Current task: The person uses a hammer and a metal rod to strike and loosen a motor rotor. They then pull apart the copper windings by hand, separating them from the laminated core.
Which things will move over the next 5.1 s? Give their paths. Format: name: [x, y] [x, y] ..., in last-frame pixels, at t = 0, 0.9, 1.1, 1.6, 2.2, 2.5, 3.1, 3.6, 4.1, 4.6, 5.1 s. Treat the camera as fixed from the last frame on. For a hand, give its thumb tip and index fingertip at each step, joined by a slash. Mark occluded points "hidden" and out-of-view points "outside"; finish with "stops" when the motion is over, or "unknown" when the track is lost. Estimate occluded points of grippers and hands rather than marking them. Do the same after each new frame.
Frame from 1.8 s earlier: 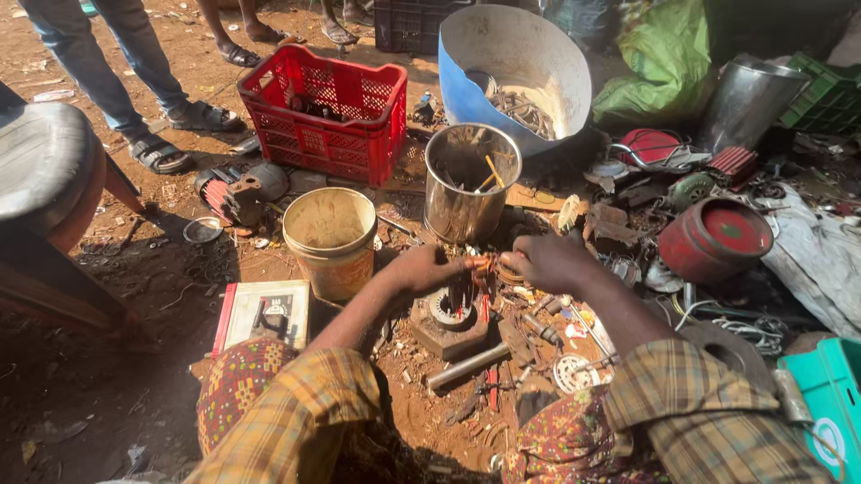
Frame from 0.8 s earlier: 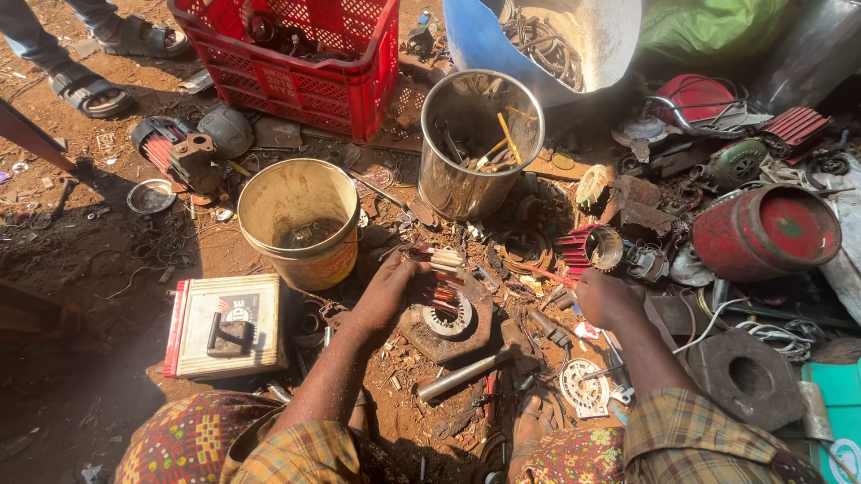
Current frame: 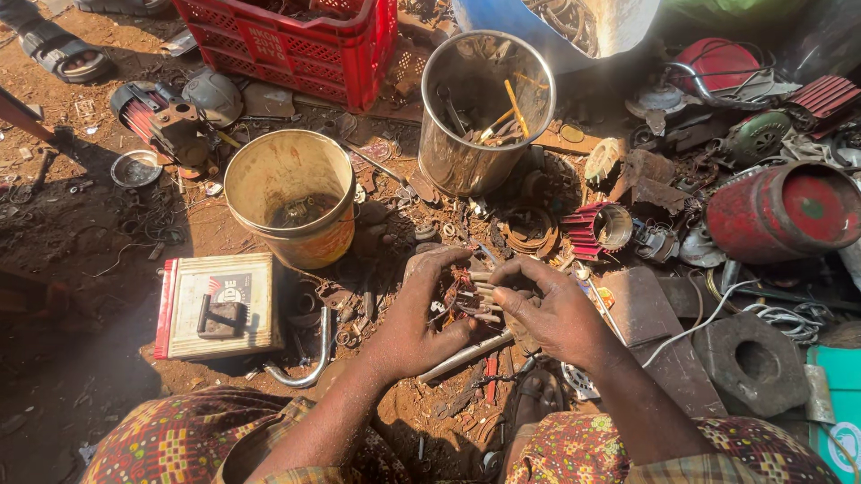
copper winding bundle with white insulation sleeves: [468, 292] [466, 293] [461, 282] [467, 287] [467, 281] [468, 283] [471, 279] [463, 268] [469, 277] [469, 273] [484, 284]
left hand: [469, 327]/[464, 248] [467, 323]/[454, 246] [459, 308]/[442, 237] [474, 326]/[455, 243] [481, 319]/[446, 239] [472, 322]/[457, 245] [482, 324]/[454, 248] [476, 314]/[426, 228] [476, 320]/[451, 242] [469, 315]/[439, 234] [480, 338]/[471, 245]
right hand: [497, 294]/[494, 284] [539, 285]/[526, 273] [533, 278]/[535, 261] [492, 295]/[498, 277] [484, 296]/[503, 269] [489, 298]/[506, 271] [508, 289]/[506, 261] [486, 294]/[500, 271] [482, 302]/[499, 275] [523, 266]/[532, 229] [511, 280]/[509, 272]

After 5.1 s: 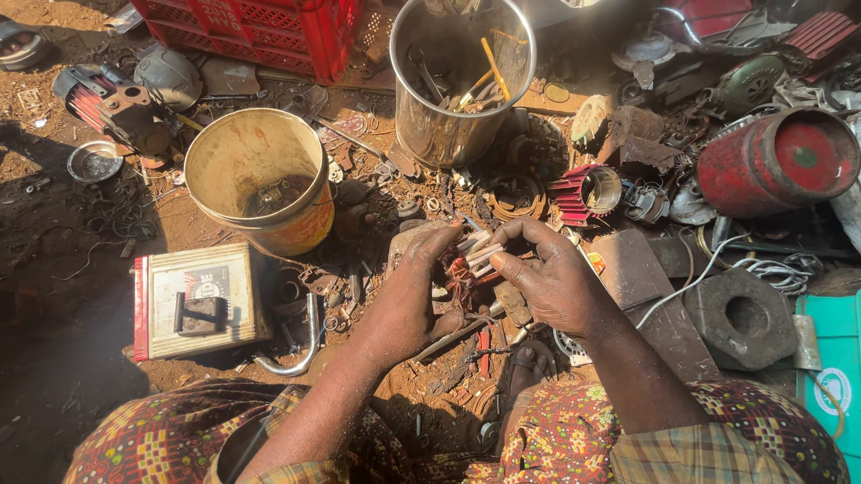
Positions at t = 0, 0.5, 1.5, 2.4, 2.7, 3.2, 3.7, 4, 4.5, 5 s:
copper winding bundle with white insulation sleeves: [470, 262] [471, 255] [463, 251] [445, 240] [434, 245] [440, 250] [435, 252] [442, 255] [439, 253] [422, 250]
left hand: [468, 319]/[453, 222] [434, 255]/[448, 241] [468, 291]/[429, 235] [410, 243]/[421, 229] [385, 246]/[426, 228] [391, 249]/[420, 229] [384, 251]/[418, 217] [392, 254]/[427, 221] [392, 254]/[421, 219] [373, 246]/[424, 225]
right hand: [498, 256]/[496, 248] [504, 257]/[501, 247] [479, 280]/[502, 223] [506, 255]/[498, 235] [503, 250]/[498, 230] [505, 255]/[494, 261] [481, 289]/[479, 284] [479, 293]/[479, 264] [474, 296]/[470, 251] [466, 307]/[479, 298]

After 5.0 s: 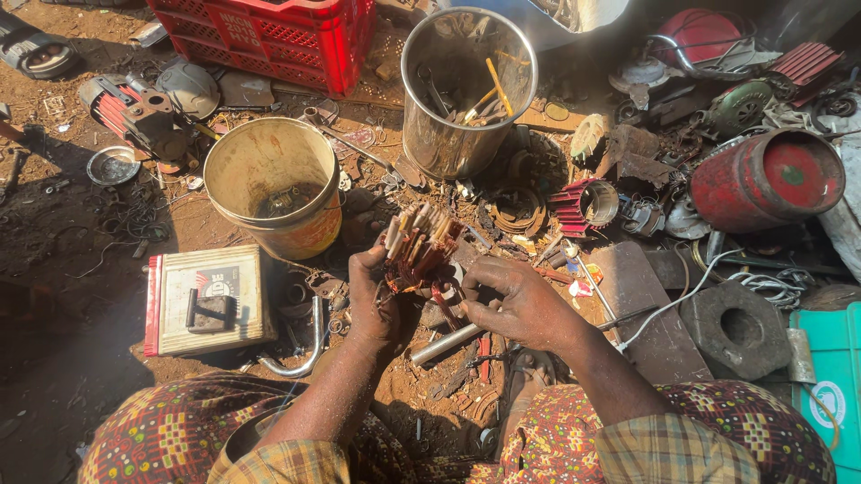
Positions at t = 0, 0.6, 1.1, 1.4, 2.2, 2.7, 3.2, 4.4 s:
copper winding bundle with white insulation sleeves: [422, 251] [451, 258] [462, 281] [463, 284] [465, 288] [461, 288] [466, 292] [468, 281]
left hand: [376, 246]/[424, 228] [415, 267]/[440, 224] [433, 283]/[464, 244] [435, 290]/[463, 246] [435, 284]/[466, 250] [434, 279]/[470, 253] [438, 284]/[473, 253] [445, 293]/[467, 236]
right hand: [463, 308]/[476, 299] [515, 249]/[514, 230] [503, 273]/[496, 249] [500, 275]/[498, 254] [493, 296]/[491, 266] [490, 283]/[492, 264] [497, 285]/[494, 266] [506, 280]/[500, 264]

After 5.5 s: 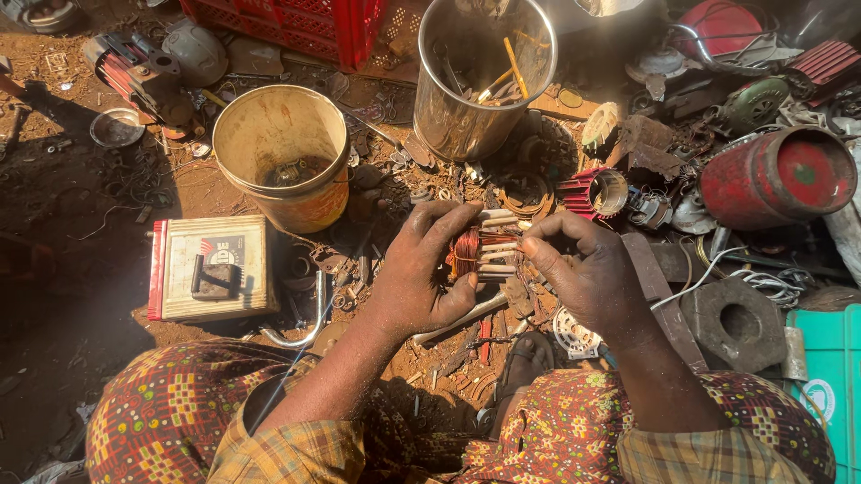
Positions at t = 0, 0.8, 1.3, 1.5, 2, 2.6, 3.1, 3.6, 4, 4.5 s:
copper winding bundle with white insulation sleeves: [482, 247] [482, 238] [481, 238] [472, 226] [470, 230] [486, 243] [493, 239] [494, 234] [489, 231] [472, 247]
left hand: [471, 280]/[473, 203] [476, 274]/[476, 199] [482, 270]/[470, 196] [470, 258]/[454, 184] [466, 261]/[454, 188] [478, 274]/[477, 197] [465, 277]/[473, 205] [472, 270]/[476, 206] [461, 268]/[471, 202] [455, 272]/[468, 197]
right hand: [527, 243]/[526, 242] [518, 244]/[517, 229] [500, 256]/[508, 242] [538, 222]/[537, 215] [511, 237]/[501, 233] [525, 241]/[515, 234] [527, 226]/[517, 223] [523, 224]/[516, 219] [522, 219]/[515, 213] [516, 248]/[508, 238]

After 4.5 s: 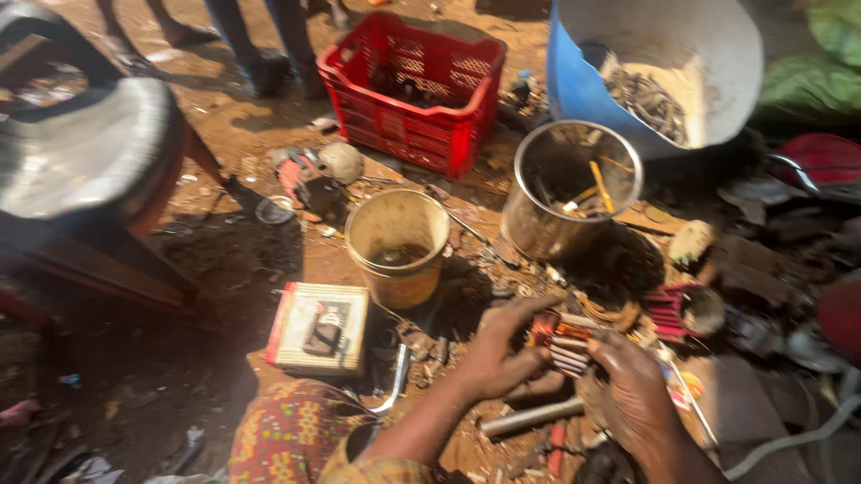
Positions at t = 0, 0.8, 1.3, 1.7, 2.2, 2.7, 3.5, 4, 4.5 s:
copper winding bundle with white insulation sleeves: [560, 340] [543, 335] [541, 334] [548, 332] [555, 319] [557, 319] [561, 323] [552, 309] [560, 311]
left hand: [546, 359]/[560, 294] [517, 327]/[543, 297] [524, 334]/[542, 294] [535, 337]/[540, 289] [557, 348]/[539, 285] [557, 349]/[543, 287] [556, 355]/[546, 287] [553, 340]/[526, 277] [558, 352]/[538, 288]
right hand: [602, 348]/[593, 338] [582, 346]/[580, 324] [565, 347]/[567, 336] [591, 336]/[594, 336] [592, 338]/[584, 330] [595, 339]/[589, 331] [588, 333]/[590, 320] [609, 329]/[610, 318] [598, 338]/[598, 326]

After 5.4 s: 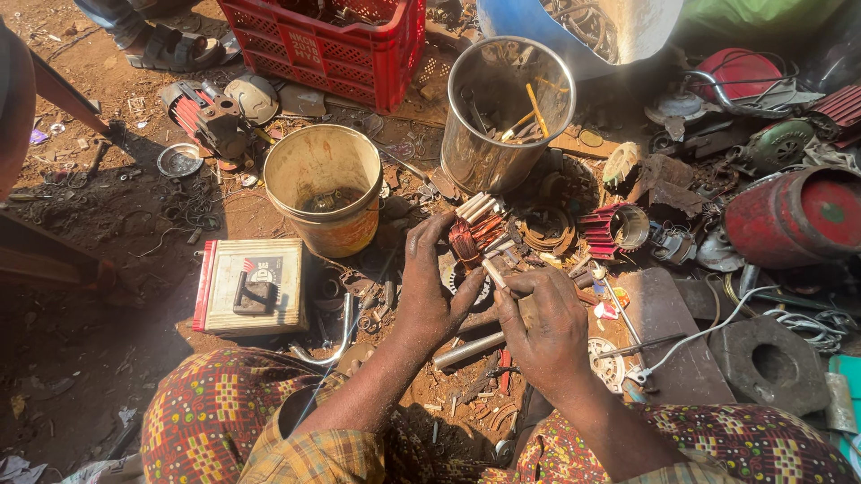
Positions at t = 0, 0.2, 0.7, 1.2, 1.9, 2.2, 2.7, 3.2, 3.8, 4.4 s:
copper winding bundle with white insulation sleeves: [478, 237] [480, 234] [490, 233] [491, 234] [495, 241] [496, 240] [491, 234] [483, 230] [509, 245] [514, 256]
left hand: [480, 271]/[445, 212] [482, 272]/[446, 213] [486, 277]/[464, 220] [487, 279]/[469, 223] [489, 288]/[480, 228] [490, 288]/[480, 230] [489, 280]/[471, 221] [484, 269]/[451, 212] [491, 289]/[497, 234] [498, 301]/[499, 240]
right hand: [502, 293]/[512, 284] [509, 284]/[513, 276] [516, 276]/[524, 261] [516, 276]/[524, 263] [516, 282]/[524, 267] [519, 282]/[527, 271] [515, 277]/[525, 269] [521, 280]/[529, 266] [536, 298]/[535, 282] [531, 308]/[532, 302]

